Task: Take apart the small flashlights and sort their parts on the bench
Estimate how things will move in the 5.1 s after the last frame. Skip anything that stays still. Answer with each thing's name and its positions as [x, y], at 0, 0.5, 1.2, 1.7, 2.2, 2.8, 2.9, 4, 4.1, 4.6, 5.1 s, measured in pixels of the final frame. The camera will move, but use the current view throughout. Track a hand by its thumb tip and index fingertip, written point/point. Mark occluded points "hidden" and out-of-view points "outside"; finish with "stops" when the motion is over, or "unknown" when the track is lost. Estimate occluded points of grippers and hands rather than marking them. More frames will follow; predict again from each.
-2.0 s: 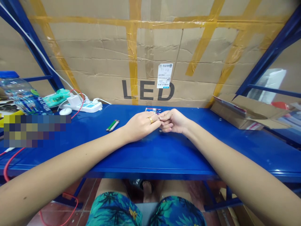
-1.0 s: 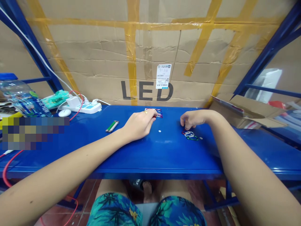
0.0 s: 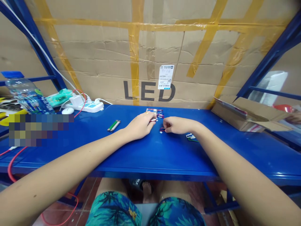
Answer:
red mini flashlight: [153, 119] [151, 120] [149, 117] [149, 117] [152, 116] [151, 111] [151, 110] [154, 118] stops
red carabiner: [163, 129] [157, 123] [158, 118] [158, 116] [158, 115] [161, 114] [161, 114] hidden hidden hidden hidden
left hand: [154, 121]/[156, 120] [155, 121]/[153, 124] [154, 117]/[152, 120] [155, 117]/[154, 119] [154, 118]/[156, 114] [149, 113]/[151, 112] [149, 112]/[150, 110] [144, 99]/[155, 107] [145, 100]/[154, 108] [147, 104]/[151, 111] [145, 100]/[152, 110]
right hand: [167, 132]/[167, 131] [154, 123]/[157, 123] [156, 117]/[159, 118] [159, 118]/[161, 117] [159, 116]/[162, 118] [164, 111]/[164, 114] [164, 111]/[164, 114] [157, 119]/[156, 125] stops

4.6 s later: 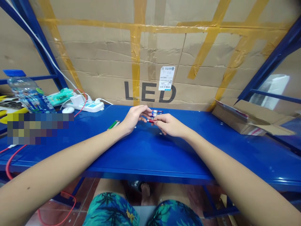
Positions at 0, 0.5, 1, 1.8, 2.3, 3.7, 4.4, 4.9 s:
red mini flashlight: [152, 121] [152, 121] [153, 121] [153, 122] [154, 120] [155, 117] [153, 104] [153, 108]
red carabiner: hidden hidden hidden hidden hidden [161, 117] [160, 105] [160, 109]
left hand: [147, 105]/[151, 112] [145, 101]/[152, 111] [141, 97]/[154, 108] [143, 98]/[154, 110] [143, 98]/[154, 110] [153, 117]/[152, 116] [149, 104]/[150, 105] [149, 108]/[151, 108]
right hand: [155, 123]/[152, 127] [156, 121]/[154, 127] [158, 121]/[155, 127] [157, 122]/[155, 127] [158, 120]/[158, 126] [160, 120]/[158, 117] [161, 105]/[162, 106] [160, 108]/[157, 109]

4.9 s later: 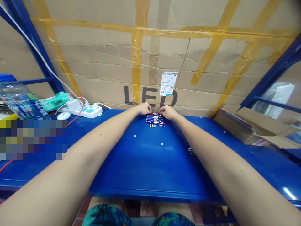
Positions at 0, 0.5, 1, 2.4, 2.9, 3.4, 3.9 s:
silver mini flashlight: hidden hidden hidden hidden [121, 138] [140, 135] [147, 139]
green mini flashlight: hidden hidden hidden [103, 142] [115, 141] [134, 141] [133, 142]
left hand: [149, 114]/[151, 114] [151, 114]/[154, 115] [154, 114]/[153, 116] [116, 133]/[118, 130] [125, 134]/[124, 132] [137, 134]/[139, 135] [142, 134]/[139, 135]
right hand: [160, 113]/[158, 114] [163, 115]/[156, 115] [165, 115]/[157, 114] [110, 148]/[109, 137] [144, 131]/[142, 129] [136, 140]/[138, 141] [147, 144]/[150, 144]

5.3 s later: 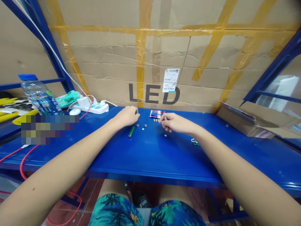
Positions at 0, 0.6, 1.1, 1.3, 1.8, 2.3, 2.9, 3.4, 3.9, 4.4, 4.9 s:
left hand: [140, 115]/[138, 117] [154, 123]/[157, 123] [156, 125]/[158, 126] [156, 126]/[160, 128] [154, 124]/[160, 125] unknown
right hand: [162, 124]/[160, 124] [173, 122]/[167, 122] [173, 124]/[167, 124] [173, 124]/[167, 124] [174, 123]/[169, 123] [164, 122]/[168, 126] [164, 130]/[165, 132] [163, 131]/[164, 133] [169, 128]/[167, 128] [170, 130]/[169, 127] [168, 131]/[167, 127]

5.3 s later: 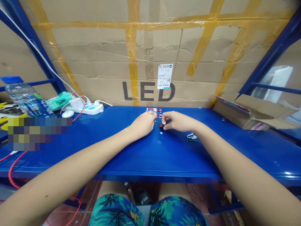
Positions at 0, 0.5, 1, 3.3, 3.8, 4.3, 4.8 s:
silver mini flashlight: [164, 123] [163, 124] [164, 122] [137, 100] [139, 105] [149, 114] [148, 115]
small metal end cap: hidden hidden hidden [141, 126] [140, 126] [152, 113] [153, 115]
left hand: [155, 119]/[158, 122] [150, 124]/[152, 127] [156, 119]/[157, 121] [139, 100]/[142, 99] [142, 105]/[144, 106] [153, 117]/[154, 117] [152, 113]/[152, 118]
right hand: [165, 128]/[164, 124] [165, 129]/[164, 125] [166, 126]/[165, 122] [132, 210]/outside [144, 125]/[142, 130] [154, 111]/[155, 112] [154, 115]/[154, 118]

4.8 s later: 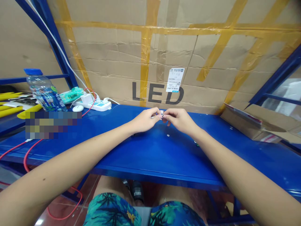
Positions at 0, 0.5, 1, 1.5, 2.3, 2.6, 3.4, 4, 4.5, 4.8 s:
silver mini flashlight: [158, 116] [159, 122] [162, 122] [165, 120] [163, 121] [164, 122] [159, 117] [158, 120] [160, 125] [161, 123]
silver carabiner: [200, 141] [200, 141] [200, 141] [200, 141] [200, 141] [200, 141] [199, 141] [176, 129] [169, 131] [168, 125]
small metal end cap: [163, 116] [163, 122] [166, 121] [167, 121] [166, 121] [166, 122] hidden hidden hidden hidden
left hand: [162, 115]/[161, 119] [160, 120]/[160, 126] [163, 123]/[163, 124] [163, 121]/[164, 125] [164, 120]/[164, 126] [165, 122]/[163, 128] [162, 118]/[163, 120] [162, 122]/[162, 121] [163, 128]/[165, 127] [165, 124]/[164, 127]
right hand: [164, 116]/[163, 119] [164, 122]/[165, 128] [164, 123]/[170, 126] [167, 123]/[171, 124] [167, 120]/[169, 125] [168, 121]/[170, 127] [201, 141]/[197, 136] [175, 122]/[174, 123] [171, 132]/[170, 133] [166, 127]/[169, 127]

